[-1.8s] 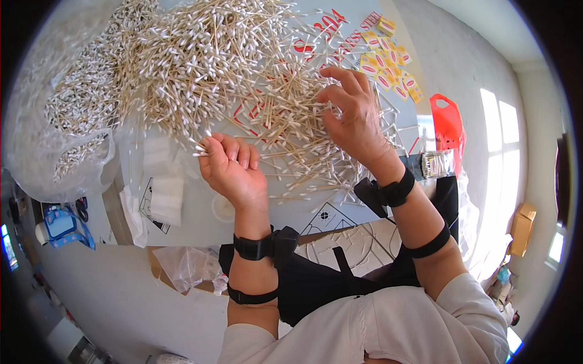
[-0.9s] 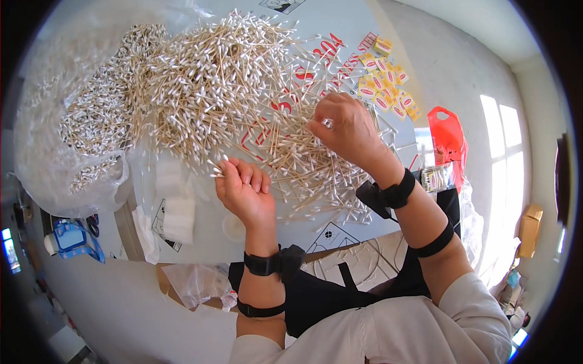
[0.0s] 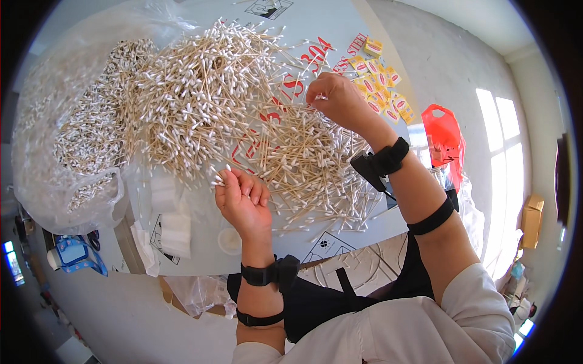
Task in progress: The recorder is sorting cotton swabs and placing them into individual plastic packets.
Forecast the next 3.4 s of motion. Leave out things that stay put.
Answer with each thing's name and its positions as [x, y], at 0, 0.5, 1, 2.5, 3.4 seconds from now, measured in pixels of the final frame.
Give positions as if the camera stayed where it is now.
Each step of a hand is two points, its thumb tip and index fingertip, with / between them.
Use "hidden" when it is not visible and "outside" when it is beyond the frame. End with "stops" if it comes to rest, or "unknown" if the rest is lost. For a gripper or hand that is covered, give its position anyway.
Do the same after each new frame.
right hand: [318, 101]/[314, 98] [318, 103]/[319, 100] [320, 100]/[322, 96] [330, 127]/[327, 122] [322, 103]/[321, 103]

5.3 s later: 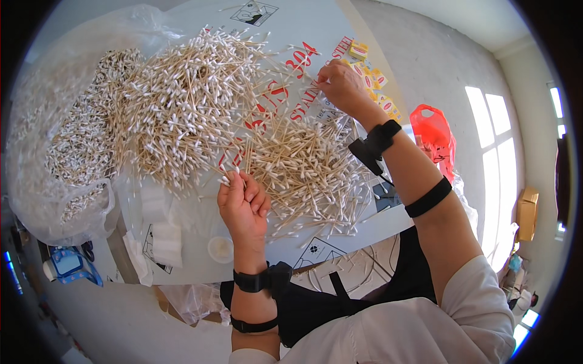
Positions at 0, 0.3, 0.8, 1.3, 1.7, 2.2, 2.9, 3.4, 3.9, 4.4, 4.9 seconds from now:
left hand: [230, 172]/[245, 176] [229, 171]/[245, 177] [227, 172]/[245, 179] [228, 170]/[245, 185] [244, 171]/[253, 179] [233, 172]/[249, 181] [232, 172]/[248, 182] [229, 173]/[246, 184] [228, 171]/[247, 181] [247, 171]/[258, 177] [252, 171]/[254, 183]
right hand: [321, 83]/[322, 79] [306, 84]/[308, 81] [292, 113]/[292, 113] [288, 86]/[285, 85] [312, 116]/[315, 114] [261, 155]/[264, 156] [247, 127]/[247, 123] [272, 132]/[276, 127] [280, 124]/[284, 121] [273, 192]/[274, 190] [292, 157]/[285, 150]

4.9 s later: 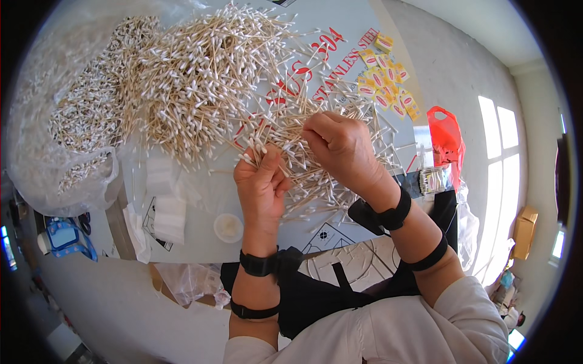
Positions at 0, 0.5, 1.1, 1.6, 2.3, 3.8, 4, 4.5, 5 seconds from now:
small bunch of cotton swabs: [259, 156] [275, 159] [251, 154] [249, 154] [254, 153] [257, 147] [249, 150] [259, 151] [259, 152]
left hand: [273, 146]/[274, 159] [286, 157]/[291, 171] [255, 146]/[269, 160] [253, 146]/[264, 160] [255, 146]/[268, 162] [263, 145]/[277, 157] [256, 146]/[269, 157] [266, 146]/[276, 163] [265, 146]/[276, 162]
right hand: [314, 137]/[308, 129] [306, 159]/[309, 157] [317, 128]/[321, 120] [329, 82]/[335, 83] [331, 46]/[329, 43] [290, 134]/[296, 131] [285, 144]/[289, 140] [290, 61]/[297, 58] [298, 76]/[298, 74]

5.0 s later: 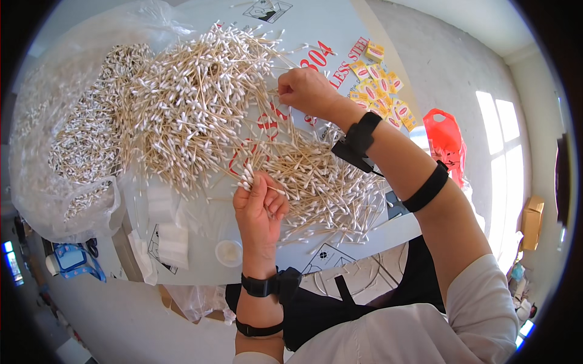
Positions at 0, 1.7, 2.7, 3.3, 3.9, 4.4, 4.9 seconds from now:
small bunch of cotton swabs: [251, 181] [248, 181] [241, 183] [253, 188] [251, 190] [244, 184] [238, 178]
left hand: [256, 175]/[269, 189] [254, 174]/[266, 188] [240, 173]/[255, 174] [254, 176]/[266, 186] [250, 175]/[263, 185] [244, 173]/[255, 180] [236, 175]/[253, 182]
right hand: [286, 97]/[286, 94] [312, 84]/[316, 82] [262, 181]/[267, 177] [234, 89]/[242, 69] [308, 96]/[310, 93] [322, 103]/[325, 102] [285, 114]/[279, 107]

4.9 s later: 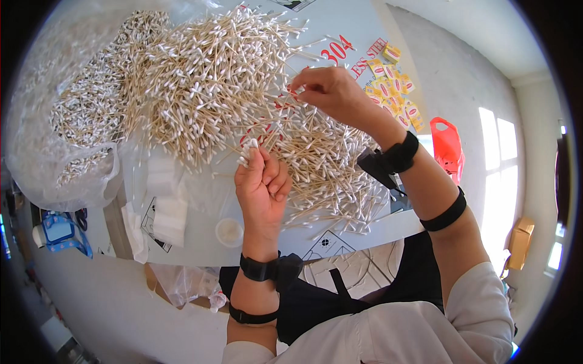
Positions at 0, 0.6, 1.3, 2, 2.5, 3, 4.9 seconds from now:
left hand: [249, 151]/[266, 159] [253, 149]/[263, 165] [261, 150]/[263, 173] [255, 152]/[271, 152] [257, 150]/[270, 156] stops
right hand: [303, 97]/[298, 90] [327, 97]/[332, 96] [287, 102]/[287, 100] [277, 133]/[278, 126] [294, 83]/[301, 67] [254, 50]/[260, 46] [358, 112]/[360, 107]

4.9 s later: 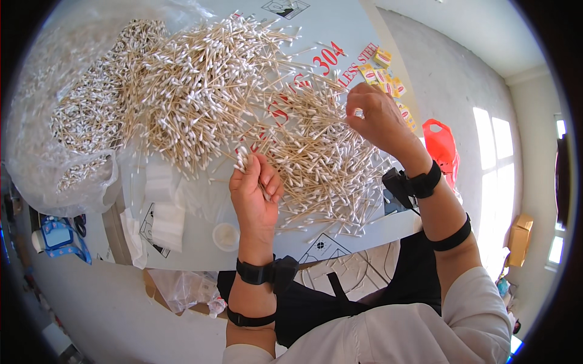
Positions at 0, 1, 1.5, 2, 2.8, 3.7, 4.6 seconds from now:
small bunch of cotton swabs: [247, 165] [212, 179] [207, 183] [206, 185] [205, 189] [232, 165] [241, 165]
left hand: [249, 156]/[262, 162] [215, 169]/[231, 174] [210, 170]/[226, 176] unknown
right hand: [351, 117]/[352, 111] [299, 145]/[296, 143] [279, 141]/[278, 140] [272, 117]/[274, 115] [277, 153]/[280, 150] [297, 147]/[297, 138] [297, 99]/[302, 91]

